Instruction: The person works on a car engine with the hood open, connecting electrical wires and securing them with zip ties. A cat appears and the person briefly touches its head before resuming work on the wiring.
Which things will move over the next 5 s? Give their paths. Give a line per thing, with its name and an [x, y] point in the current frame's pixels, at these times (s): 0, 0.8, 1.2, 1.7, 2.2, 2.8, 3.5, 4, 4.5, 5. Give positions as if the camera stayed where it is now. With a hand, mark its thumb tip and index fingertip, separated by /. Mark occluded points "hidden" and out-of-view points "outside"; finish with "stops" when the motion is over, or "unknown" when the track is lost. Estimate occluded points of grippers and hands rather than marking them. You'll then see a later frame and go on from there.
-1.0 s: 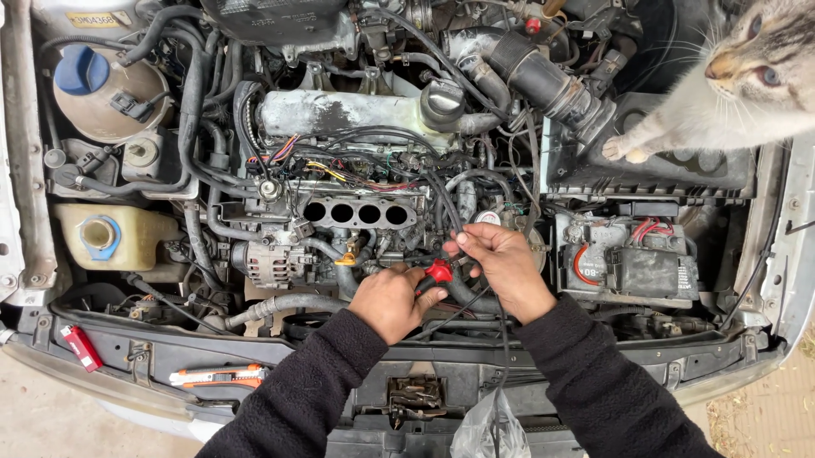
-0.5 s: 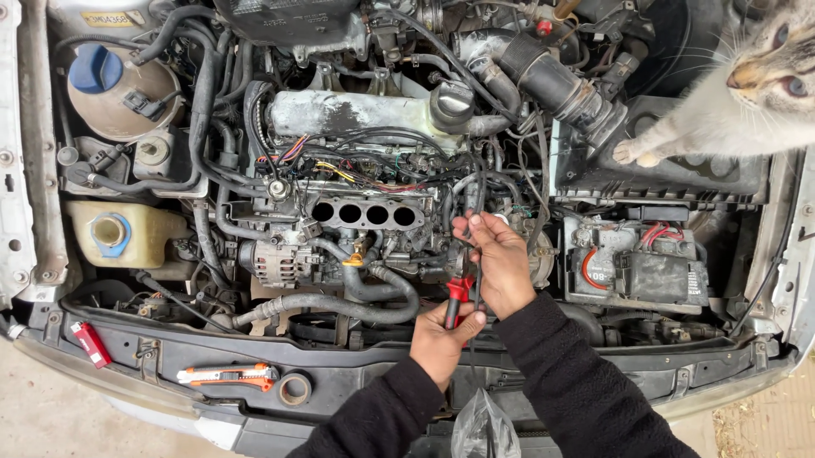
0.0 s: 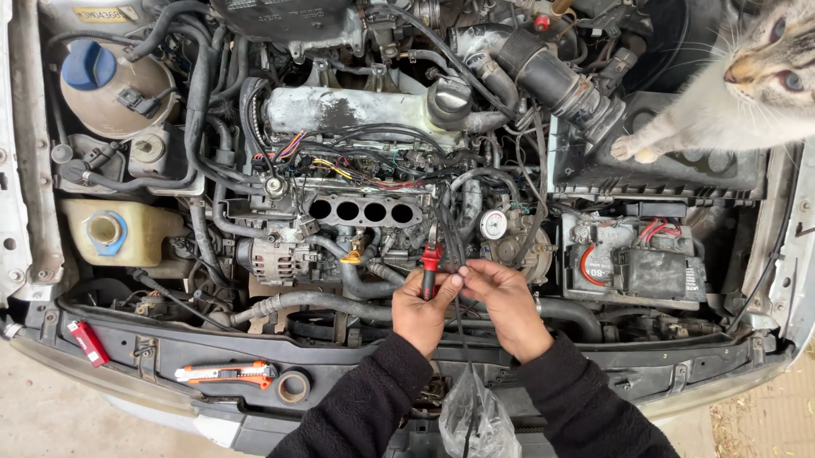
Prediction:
red-handled cutting pliers: [430, 261] [422, 261] [422, 261] [416, 313] [422, 306] [415, 301] [445, 371] [610, 374] [659, 373] [413, 432]
short black double wire: [453, 248] [452, 247] [452, 248] [457, 251] [454, 247] [461, 246] [515, 247] outside outside outside
clear plastic bag: [478, 421] [478, 421] [478, 421] [478, 421] [478, 421] [478, 421] [478, 421] [596, 438] [653, 415] [653, 415]
left hand: [458, 281]/[454, 281] [452, 281]/[449, 280] [451, 282]/[450, 279] [413, 340]/[397, 320] [418, 330]/[404, 308] [418, 329]/[398, 312] [455, 405]/[447, 405] [599, 416]/[589, 411] [663, 399]/[622, 395] outside/[398, 439]
right hand: [467, 272]/[459, 268] [460, 288]/[453, 282] [458, 286]/[449, 283] [466, 276]/[458, 279] [460, 278]/[451, 280] [464, 273]/[458, 278] [511, 264]/[501, 267] outside outside outside

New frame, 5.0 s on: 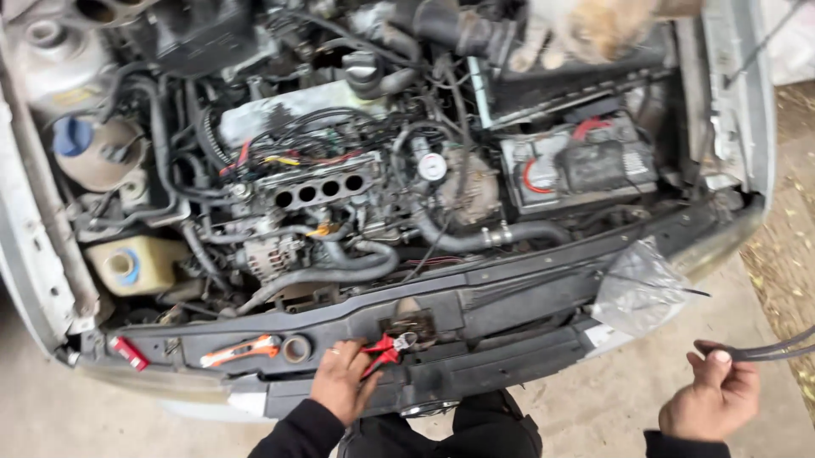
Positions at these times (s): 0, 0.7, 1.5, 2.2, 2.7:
red-handled cutting pliers: [383, 350] [317, 353] stops
short black double wire: [762, 352] [332, 335] [194, 368] [199, 365] [247, 301]
left hand: [382, 376]/[373, 359] [327, 368]/[334, 360] [181, 386]/[185, 383] [184, 374]/[194, 372] [230, 306]/[227, 291]
right hand: [713, 352]/[710, 354] [339, 371]/[334, 372] [214, 388]/[215, 377] [210, 365]/[215, 364] [263, 301]/[266, 305]

